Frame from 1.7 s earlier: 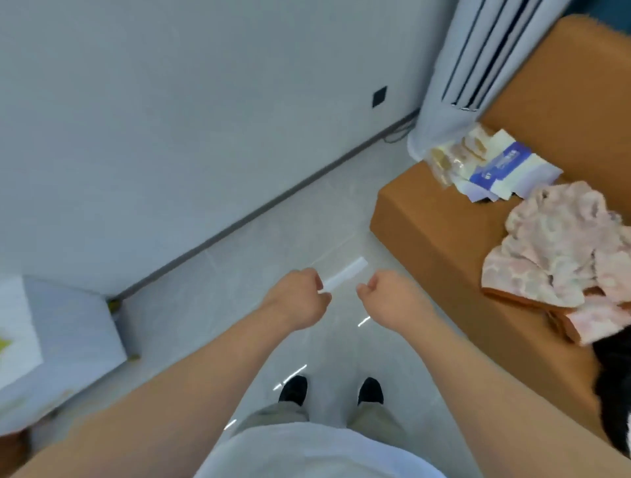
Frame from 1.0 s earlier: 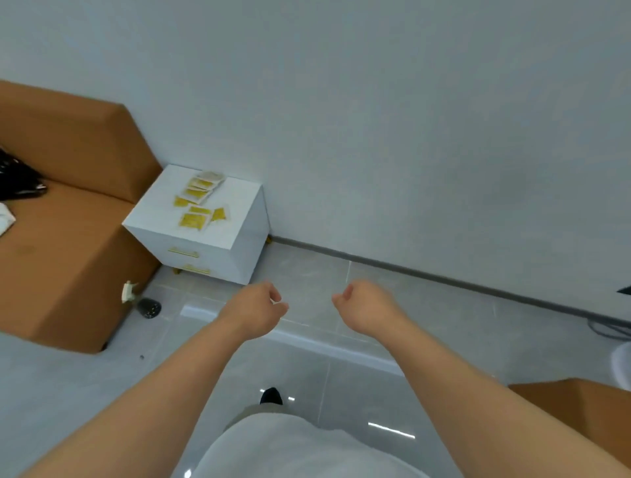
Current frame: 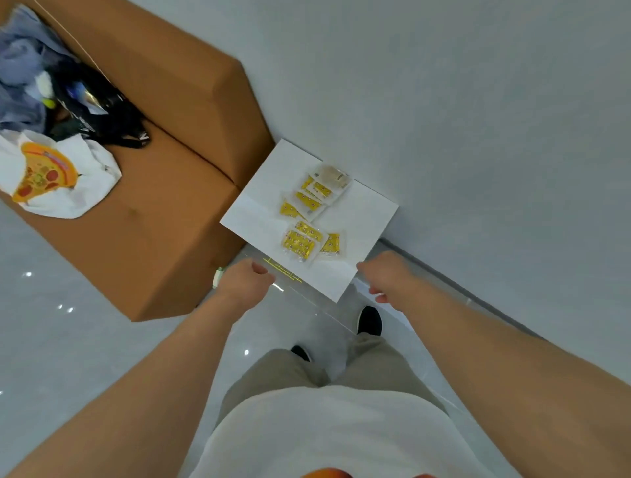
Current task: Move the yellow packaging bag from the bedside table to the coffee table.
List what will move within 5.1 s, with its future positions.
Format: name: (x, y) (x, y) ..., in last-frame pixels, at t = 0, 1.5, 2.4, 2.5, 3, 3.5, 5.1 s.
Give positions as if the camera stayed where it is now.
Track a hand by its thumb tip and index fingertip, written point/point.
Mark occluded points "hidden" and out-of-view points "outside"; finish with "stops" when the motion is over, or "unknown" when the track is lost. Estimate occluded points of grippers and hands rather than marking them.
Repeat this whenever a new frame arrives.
stack of yellow packets with a white-backed one on top: (317, 191) (317, 191) (317, 191) (317, 191) (323, 186) (330, 189) (287, 167)
stack of yellow packets: (305, 241) (300, 240) (298, 221) (300, 221) (302, 214) (311, 223) (328, 217)
left hand: (273, 274)/(266, 276) (298, 198)/(281, 195) (291, 199)/(291, 204) (298, 195)/(297, 205) (304, 187)/(303, 198) (325, 163)/(311, 174) (272, 135)/(263, 157)
right hand: (363, 271)/(367, 274) (299, 243)/(328, 234) (297, 219)/(310, 221) (299, 217)/(312, 223) (302, 211)/(309, 218) (310, 217)/(322, 219) (329, 219)/(339, 213)

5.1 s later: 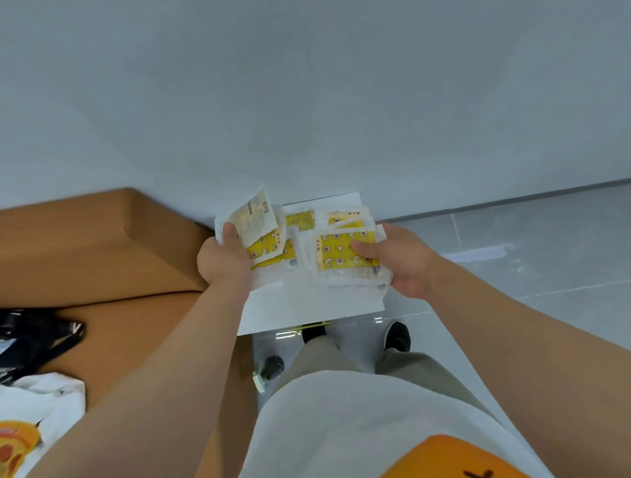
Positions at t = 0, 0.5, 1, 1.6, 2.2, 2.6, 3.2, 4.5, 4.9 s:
stack of yellow packets with a white-backed one on top: (261, 239) (238, 260) (238, 262) (229, 249) (299, 169) (592, 114) outside outside outside
stack of yellow packets: (347, 251) (307, 239) (290, 226) (296, 243) (446, 211) outside hidden outside outside
left hand: (224, 224)/(234, 250) (204, 250)/(215, 269) (209, 251)/(216, 267) (191, 233)/(196, 258) (232, 89)/(249, 147) outside/(583, 31) unknown
right hand: (350, 252)/(350, 239) (307, 236)/(308, 229) (291, 225)/(296, 223) (290, 243)/(301, 240) (463, 217)/(473, 199) outside unknown

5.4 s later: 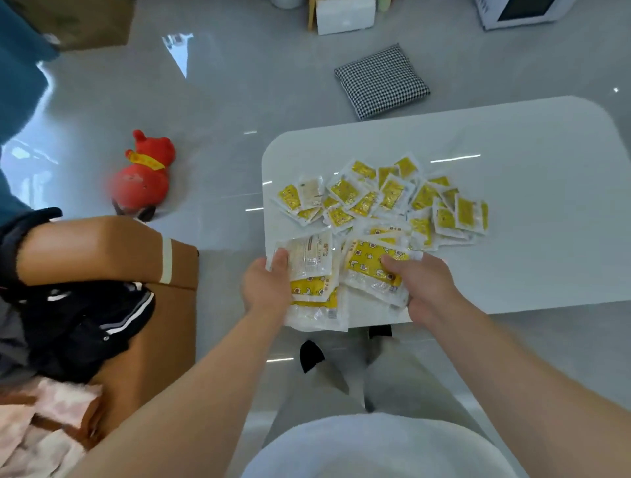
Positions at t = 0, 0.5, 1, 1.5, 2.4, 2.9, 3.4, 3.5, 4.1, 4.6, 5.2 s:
stack of yellow packets with a white-backed one on top: (313, 278) (331, 240) (331, 238) (330, 231) (320, 215) (315, 207) stops
stack of yellow packets: (377, 264) (372, 227) (367, 220) stops
left hand: (278, 247)/(285, 269) (312, 213)/(311, 230) (315, 219)/(316, 234) (324, 221)/(311, 230) (196, 201)/(199, 210) (49, 242)/(60, 248) (93, 164)/(99, 169) (109, 141)/(115, 147) outside outside outside
right hand: (378, 260)/(384, 253) (373, 213)/(383, 212) (374, 208)/(383, 199) (377, 210)/(384, 207) (252, 167)/(250, 169) (120, 230)/(115, 234) (146, 167)/(139, 168) (158, 142)/(154, 145) outside outside outside

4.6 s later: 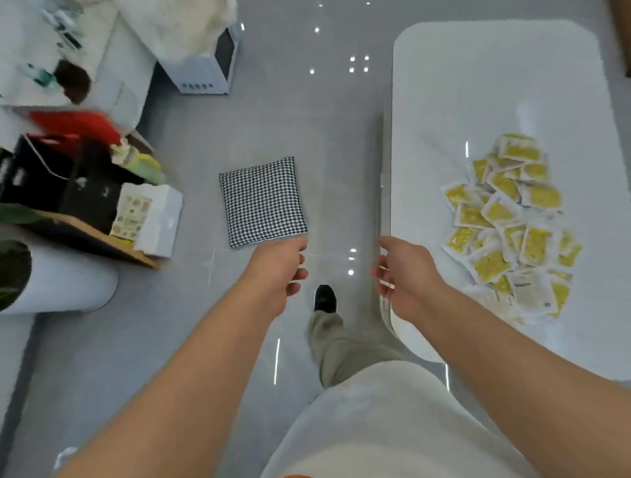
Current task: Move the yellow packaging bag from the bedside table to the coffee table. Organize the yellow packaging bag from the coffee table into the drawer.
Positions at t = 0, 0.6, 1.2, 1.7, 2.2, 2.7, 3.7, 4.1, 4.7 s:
white drawer with metal handle: hidden hidden (384, 183) (384, 183) (384, 183) (384, 183) (386, 182) (368, 173) (352, 171)
left hand: (305, 240)/(306, 245) (256, 112)/(254, 114) (280, 87)/(280, 94) (326, 83)/(323, 89) (393, 76)/(385, 74) (412, 146)/(412, 145) (377, 188)/(383, 185) (364, 179)/(369, 179) (369, 158)/(367, 151)
right hand: (380, 242)/(375, 244) (315, 121)/(316, 127) (298, 132)/(298, 148) (341, 132)/(340, 151) (408, 115)/(401, 116) (419, 167)/(422, 173) (405, 162)/(411, 164) (386, 165)/(389, 169) (372, 187)/(369, 195)

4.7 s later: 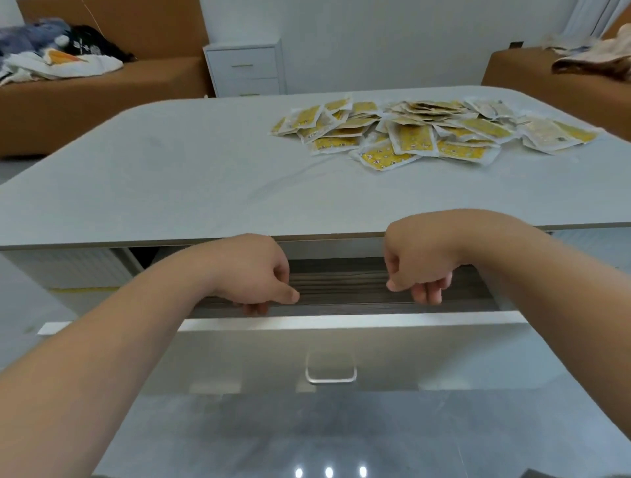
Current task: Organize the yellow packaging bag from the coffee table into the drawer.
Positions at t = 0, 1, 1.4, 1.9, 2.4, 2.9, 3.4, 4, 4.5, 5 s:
white drawer with metal handle: (330, 350) (343, 397) stops
yellow patterned packet: (333, 144) (333, 144) (345, 143) (335, 152) (335, 167) (322, 169) (312, 152) (321, 228) (213, 334) (172, 356)
yellow patterned packet: (415, 138) (415, 138) (406, 137) (407, 145) (409, 156) (406, 150) (405, 147) (383, 226) (282, 330) (242, 351)
left hand: (301, 292)/(275, 303) (340, 183)/(337, 197) (347, 163)/(337, 146) (342, 162)/(326, 161) (318, 170)/(310, 164) (316, 174)/(315, 143) (315, 152)/(305, 146) (321, 233)/(329, 206) (209, 328)/(219, 315) (171, 353)/(184, 331)
right hand: (388, 279)/(408, 290) (387, 208)/(398, 224) (390, 159)/(408, 134) (397, 149)/(409, 158) (408, 163)/(424, 150) (410, 163)/(419, 126) (411, 142)/(422, 123) (392, 224)/(373, 190) (280, 320)/(275, 305) (241, 343)/(239, 330)

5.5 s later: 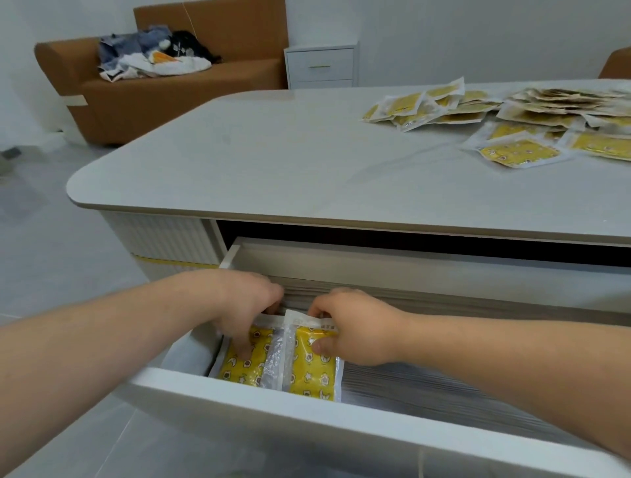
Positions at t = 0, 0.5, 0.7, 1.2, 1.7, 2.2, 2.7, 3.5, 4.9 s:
yellow patterned packet: (519, 152) (519, 152) (519, 152) (534, 150) (511, 168) (452, 161) (407, 280) (375, 343) (376, 372)
yellow patterned packet: (603, 145) (603, 145) (603, 145) (569, 146) (547, 151) (496, 148) (465, 178) (435, 303) (416, 373)
left hand: (250, 359)/(275, 311) (265, 348)/(286, 299) (331, 288)/(336, 269) (516, 161)/(513, 135) (504, 166)/(483, 149) (462, 170)/(462, 153) (403, 279)/(423, 263) (378, 321)/(380, 311) (373, 371)/(388, 330)
right hand: (312, 345)/(309, 314) (309, 323)/(321, 302) (359, 253)/(364, 263) (607, 132)/(613, 123) (591, 150)/(598, 149) (552, 122)/(564, 126) (498, 159)/(474, 143) (472, 292)/(448, 270) (441, 348)/(446, 341)

